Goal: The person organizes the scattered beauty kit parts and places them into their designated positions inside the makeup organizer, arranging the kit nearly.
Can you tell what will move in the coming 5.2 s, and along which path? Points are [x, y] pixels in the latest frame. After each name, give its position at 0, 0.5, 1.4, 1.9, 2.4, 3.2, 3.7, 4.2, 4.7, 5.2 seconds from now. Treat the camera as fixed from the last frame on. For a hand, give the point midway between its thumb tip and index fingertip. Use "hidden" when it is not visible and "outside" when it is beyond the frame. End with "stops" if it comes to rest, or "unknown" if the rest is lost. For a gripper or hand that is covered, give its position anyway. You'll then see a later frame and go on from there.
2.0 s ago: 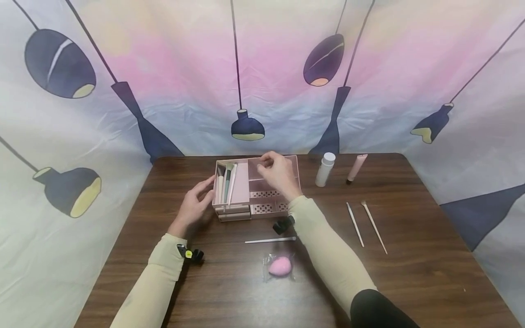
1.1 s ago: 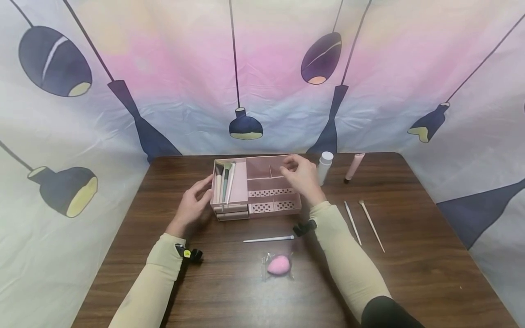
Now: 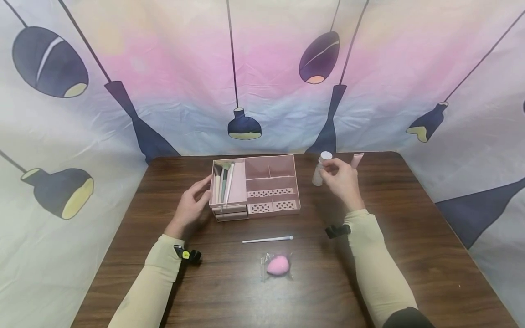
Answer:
pale pink makeup brush: [371, 225] [371, 225] [371, 225] [371, 225] [371, 225] [371, 225] [369, 222] [366, 214] [361, 210] [353, 205]
right hand: [317, 167] [330, 171] [346, 183] [356, 195] [358, 205] [358, 205] [358, 198] [355, 190] [351, 184] [344, 177]

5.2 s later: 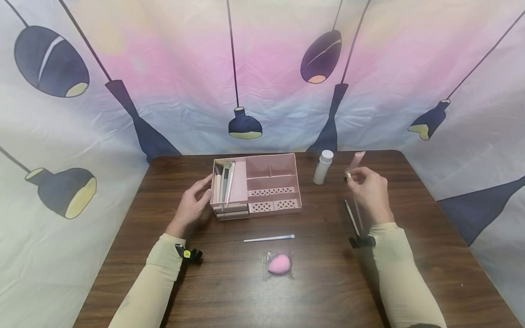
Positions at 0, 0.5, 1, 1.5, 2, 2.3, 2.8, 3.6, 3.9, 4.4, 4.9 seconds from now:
pale pink makeup brush: [355, 203] [342, 199] [329, 194] [319, 187] [311, 186] [305, 186] [294, 183] [268, 178] [259, 175] [245, 175] [237, 172]
right hand: [345, 176] [330, 172] [317, 168] [308, 165] [299, 163] [293, 162] [282, 158] [256, 151] [247, 148] [233, 146] [227, 145]

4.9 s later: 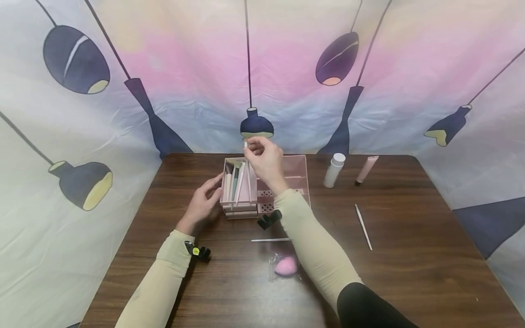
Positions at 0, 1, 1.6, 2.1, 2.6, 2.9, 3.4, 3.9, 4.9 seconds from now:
pale pink makeup brush: [248, 172] [245, 173] [243, 176] [245, 180] [248, 180] [252, 181] stops
right hand: [239, 144] [238, 146] [236, 152] [237, 154] [241, 153] [246, 153] [251, 154] [260, 154] [304, 169]

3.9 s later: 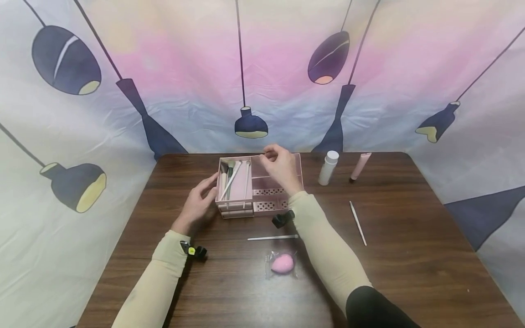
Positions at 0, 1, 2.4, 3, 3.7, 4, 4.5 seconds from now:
right hand: [255, 153] [298, 168] [346, 187] [346, 196] [345, 200] [344, 202] [347, 205]

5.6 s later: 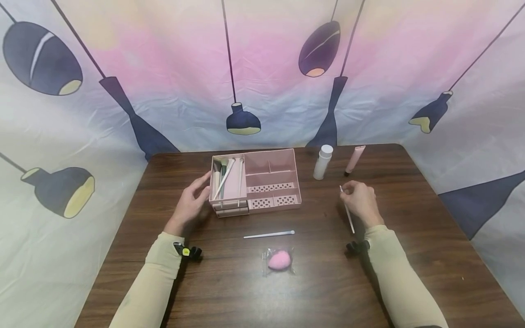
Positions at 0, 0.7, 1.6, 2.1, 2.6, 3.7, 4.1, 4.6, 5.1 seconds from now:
thin white makeup brush: [347, 210] [337, 201] [307, 187] [290, 182] [281, 178] [262, 172] [254, 169] [247, 169] [240, 168]
right hand: [337, 191] [327, 180] [296, 168] [278, 163] [268, 158] [249, 151] [242, 149] [234, 148] [227, 147]

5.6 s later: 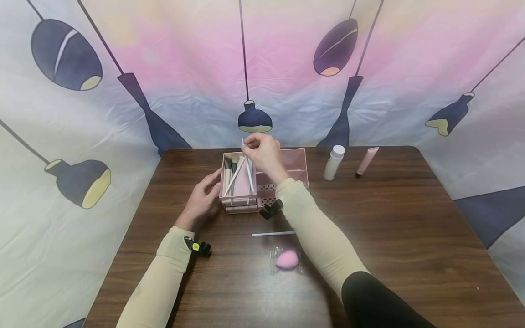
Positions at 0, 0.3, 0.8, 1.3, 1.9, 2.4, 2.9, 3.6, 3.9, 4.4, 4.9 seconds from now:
right hand: [235, 145] [235, 144] [236, 144] [235, 147] [241, 149] [251, 148] [262, 144] [286, 139] [293, 137] [310, 136] [329, 135]

